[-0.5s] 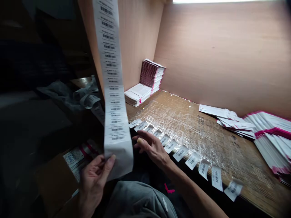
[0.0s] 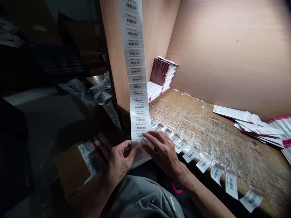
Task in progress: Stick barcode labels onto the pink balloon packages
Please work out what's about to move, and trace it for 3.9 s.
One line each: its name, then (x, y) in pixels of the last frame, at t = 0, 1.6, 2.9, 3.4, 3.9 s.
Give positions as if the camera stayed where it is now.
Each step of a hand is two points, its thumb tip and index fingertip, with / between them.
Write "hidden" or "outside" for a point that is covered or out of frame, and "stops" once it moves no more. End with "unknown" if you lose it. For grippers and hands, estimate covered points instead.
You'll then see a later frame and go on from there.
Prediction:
long barcode label strip: (139, 100) (149, 105) hidden hidden (151, 99)
white barcode label: (141, 136) (273, 209) stops
white barcode label: (141, 127) (144, 128) outside outside outside
left hand: (141, 148)/(141, 145) (149, 150)/(141, 144) unknown
right hand: (145, 144)/(143, 134) (213, 173)/(218, 158) outside outside (170, 151)/(171, 136)

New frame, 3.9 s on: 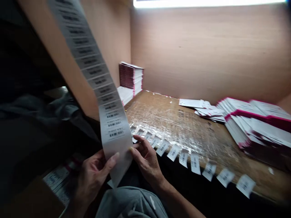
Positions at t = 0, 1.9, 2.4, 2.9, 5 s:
long barcode label strip: (109, 106) hidden hidden (96, 101) hidden
white barcode label: (116, 133) (276, 187) (272, 191) (273, 195) (273, 195)
white barcode label: hidden hidden hidden (107, 132) outside
right hand: (133, 154)/(136, 138) outside/(277, 193) (290, 209)/(272, 193) (134, 153)/(136, 139) outside

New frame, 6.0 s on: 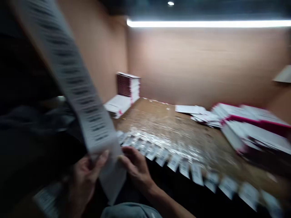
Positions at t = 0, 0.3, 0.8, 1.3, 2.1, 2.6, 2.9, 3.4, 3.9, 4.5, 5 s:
long barcode label strip: (86, 106) (71, 98) (73, 101) (50, 115) (62, 105) (60, 102) (60, 102) (46, 111) (57, 106) (56, 95) (56, 97)
white barcode label: (100, 136) (90, 133) (88, 127) (103, 137) hidden hidden hidden (84, 135) stops
white barcode label: hidden (85, 126) (79, 121) (55, 135) (70, 133) (66, 134) (61, 139) (95, 131) (84, 130) stops
white barcode label: hidden hidden (76, 113) (52, 126) (68, 124) (66, 126) (67, 126) (49, 131) (61, 130) (61, 126) (59, 131)
white barcode label: hidden hidden hidden hidden hidden hidden hidden (47, 122) (60, 121) (62, 117) (62, 120)
left hand: (99, 151)/(98, 148) (87, 141)/(90, 142) (77, 144)/(80, 147) (53, 151)/(53, 152) (63, 141)/(68, 141) (66, 143)/(71, 142) (69, 142)/(72, 144) (45, 148)/(48, 148) (56, 147)/(62, 148) (62, 135)/(66, 132) (64, 138)/(68, 139)
right hand: (117, 160)/(117, 152) (96, 143)/(93, 136) (92, 122)/(92, 125) (104, 136)/(103, 138) (73, 137)/(68, 125) (68, 138)/(64, 140) (62, 134)/(67, 137) (99, 133)/(97, 134) (80, 132)/(81, 130) (64, 129)/(58, 125) (63, 134)/(64, 137)

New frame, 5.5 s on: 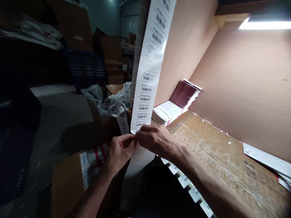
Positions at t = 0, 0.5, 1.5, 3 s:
long barcode label strip: (145, 97) (125, 99) (134, 95) (143, 91)
white barcode label: (136, 133) (152, 116) hidden hidden
white barcode label: (141, 124) (120, 116) (129, 122) (117, 160)
white barcode label: hidden (122, 108) (130, 113) (140, 114)
left hand: (141, 141)/(141, 142) (118, 133)/(116, 134) (123, 139)/(123, 140) (134, 133)/(133, 138)
right hand: (139, 137)/(140, 143) (155, 116)/(152, 118) (142, 126)/(138, 122) (137, 152)/(134, 142)

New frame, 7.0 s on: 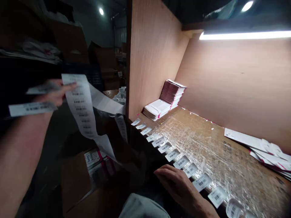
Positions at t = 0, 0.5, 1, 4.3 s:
white barcode label: (32, 108) hidden hidden (205, 131)
white barcode label: (43, 89) hidden hidden (212, 128)
bunch of pink balloon packages: (272, 160) (272, 160) (272, 160) (217, 141)
right hand: (160, 177)/(154, 177) (191, 182)/(183, 182) (256, 161)/(249, 161) (264, 133)/(258, 133)

